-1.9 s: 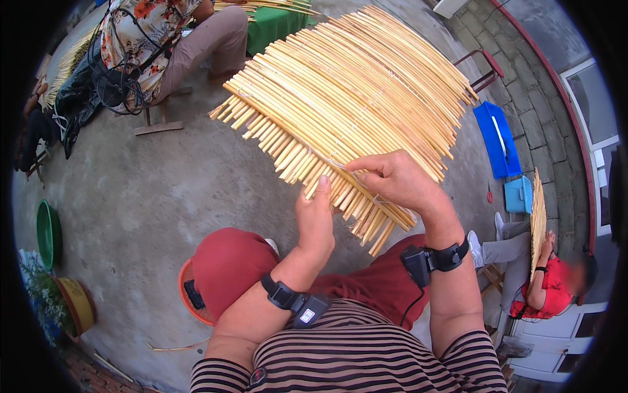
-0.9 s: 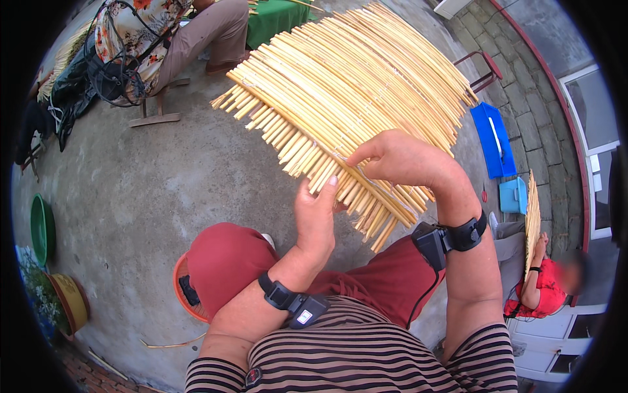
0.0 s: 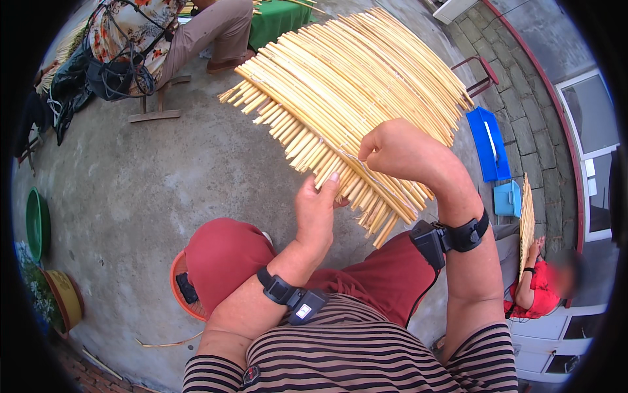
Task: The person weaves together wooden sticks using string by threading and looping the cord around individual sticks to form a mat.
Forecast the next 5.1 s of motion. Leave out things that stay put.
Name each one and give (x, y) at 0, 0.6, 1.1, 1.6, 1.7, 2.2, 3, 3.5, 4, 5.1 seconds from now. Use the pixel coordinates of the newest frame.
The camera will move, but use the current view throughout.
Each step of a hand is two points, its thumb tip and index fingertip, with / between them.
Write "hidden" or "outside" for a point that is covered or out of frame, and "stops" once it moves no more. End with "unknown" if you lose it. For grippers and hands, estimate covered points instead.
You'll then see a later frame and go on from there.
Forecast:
right hand: (379, 159)/(368, 158) (366, 151)/(367, 152) (362, 147)/(364, 150) (359, 150)/(361, 151) (361, 151)/(362, 152) (366, 148)/(368, 147) (361, 152)/(363, 151) stops

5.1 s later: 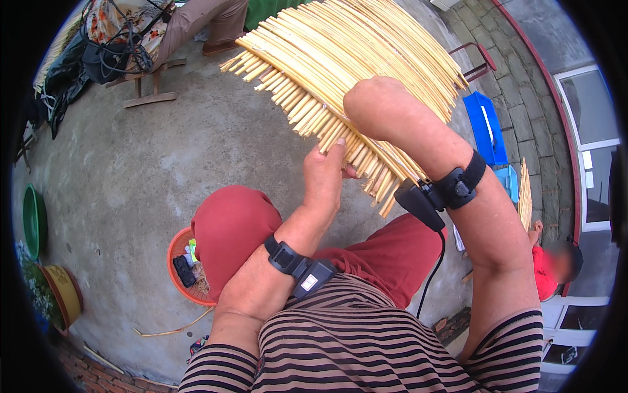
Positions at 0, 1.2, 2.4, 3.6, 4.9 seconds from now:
woven wooden stick mat: (351, 79) (348, 76) (378, 90) (483, 64) (431, 125)
white string: hidden hidden hidden (429, 152) (414, 179)
left hand: (342, 142)/(348, 139) (345, 141)/(352, 147) (347, 144)/(342, 133) (440, 168)/(441, 154) (382, 198)/(393, 184)
right hand: (365, 116)/(367, 116) (369, 118)/(373, 118) (429, 188)/(420, 185) (404, 200)/(442, 163) (404, 228)/(390, 207)

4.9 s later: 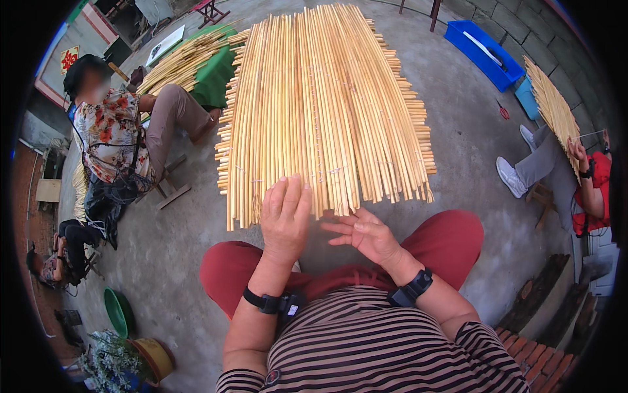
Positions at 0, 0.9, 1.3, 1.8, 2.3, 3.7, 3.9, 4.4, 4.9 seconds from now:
woven wooden stick mat: (322, 108) (314, 107) (312, 108) (313, 107) (309, 110) (315, 105) (313, 109) (307, 110) (311, 103)
white string: (334, 171) (321, 175) (312, 178) (309, 180) (334, 173) (306, 181) stops
left hand: (305, 207)/(305, 189) (282, 203)/(304, 185) (304, 199)/(298, 184) (313, 193)/(306, 180) (312, 195)/(308, 185) (295, 172)/(312, 160) (294, 173)/(311, 159) (301, 173)/(318, 160) (292, 200)/(301, 182)
right hand: (357, 223)/(339, 207) (342, 170)/(339, 167) (329, 168)/(326, 168) (320, 179)/(323, 176) (355, 83)/(354, 80) (320, 181)/(320, 174) (320, 182)/(320, 172) (321, 185)/(322, 176) (315, 181)/(318, 176)

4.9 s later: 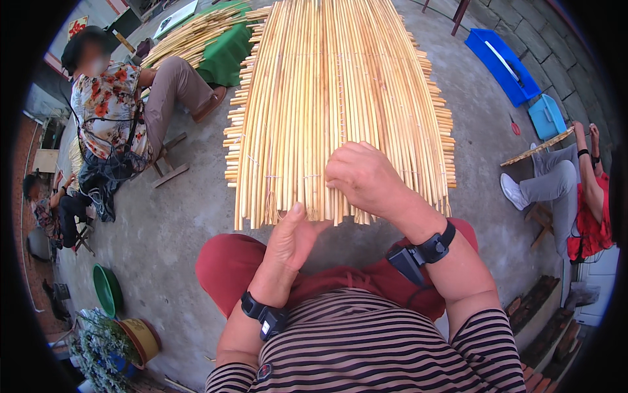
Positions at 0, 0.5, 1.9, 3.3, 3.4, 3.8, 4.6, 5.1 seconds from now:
woven wooden stick mat: (336, 98) (342, 102) (335, 109) (313, 113) (311, 115) (303, 112) (315, 112) (346, 107)
white string: (316, 176) (313, 175) (314, 174) (301, 179) (297, 183) (344, 177) (313, 174) (314, 170)
left hand: (305, 201)/(313, 180) (324, 197)/(313, 176) (325, 197)/(311, 175) (314, 193)/(312, 180) (315, 193)/(311, 181) (328, 198)/(326, 185) (307, 202)/(312, 192) (307, 187)/(304, 176)
right hand: (331, 183)/(336, 178) (333, 184)/(335, 181) (330, 181)/(337, 178) (317, 189)/(316, 187) (310, 197)/(309, 194) (416, 109)/(401, 115) (325, 179)/(324, 169) (345, 140)/(338, 142)

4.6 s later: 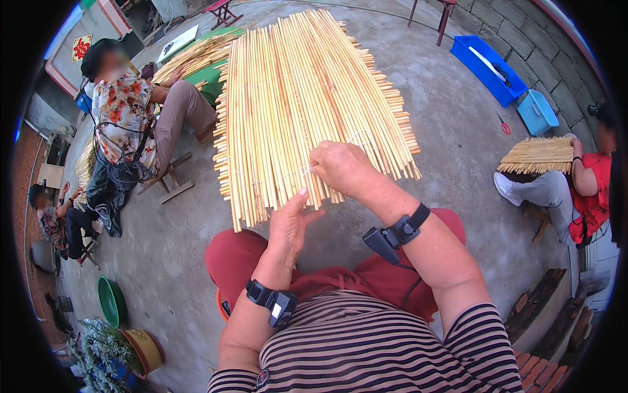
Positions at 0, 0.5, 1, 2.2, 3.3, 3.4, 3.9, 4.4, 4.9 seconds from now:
woven wooden stick mat: (304, 113) (328, 105) (328, 105) (328, 105) (320, 95) (319, 95) (328, 112) (329, 134) (324, 136)
white string: (307, 171) (313, 163) (294, 134) (285, 139) (282, 121) (282, 120) (293, 154) (296, 181) (296, 182)
left hand: (300, 190)/(305, 184) (298, 174)/(296, 164) (258, 128)/(259, 126) (275, 180)/(275, 176) (296, 156)/(292, 154) (298, 152)/(293, 151) (316, 195)/(314, 201) (311, 227)/(313, 233) (319, 215)/(320, 222)
right hand: (315, 169)/(315, 161) (328, 129)/(324, 134) (325, 136)/(323, 148) (313, 152)/(320, 151) (311, 149)/(325, 136) (312, 149)/(326, 135) (322, 186)/(331, 171) (322, 204)/(331, 185) (321, 203)/(330, 188)

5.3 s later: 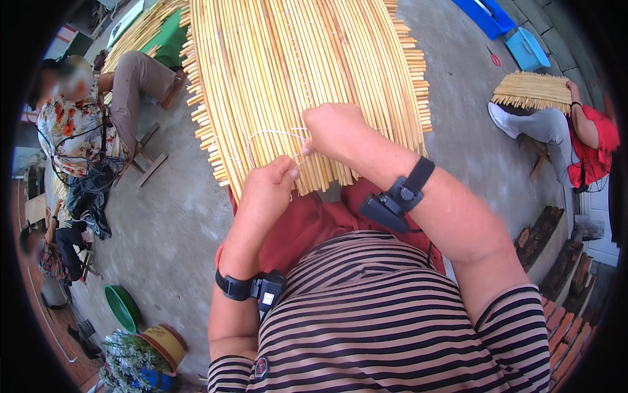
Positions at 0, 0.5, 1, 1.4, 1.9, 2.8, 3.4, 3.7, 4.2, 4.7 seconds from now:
woven wooden stick mat: (299, 74) (301, 68) (306, 68) (308, 64) (305, 68) (299, 73) (297, 72) (288, 71) (279, 76) (220, 34)
white string: (273, 133) (288, 143) (281, 146) (265, 143) (335, 97) (329, 98) (328, 119) (325, 123) (321, 120) (311, 40)
left hand: (286, 171)/(281, 175) (258, 163)/(256, 166) (255, 167)/(253, 169) (222, 118)/(225, 105) (319, 224)/(321, 217) (314, 187)/(309, 172) (312, 191)/(310, 170) (313, 189)/(312, 172) (300, 214)/(302, 172) (270, 160)/(266, 62)
right hand: (312, 157)/(323, 139) (326, 138)/(326, 138) (334, 148)/(306, 156) (332, 148)/(306, 154) (327, 149)/(308, 154) (327, 144)/(317, 140) (360, 153)/(349, 140) (355, 145)/(352, 142) (345, 156)/(340, 152) (368, 152)/(366, 150)

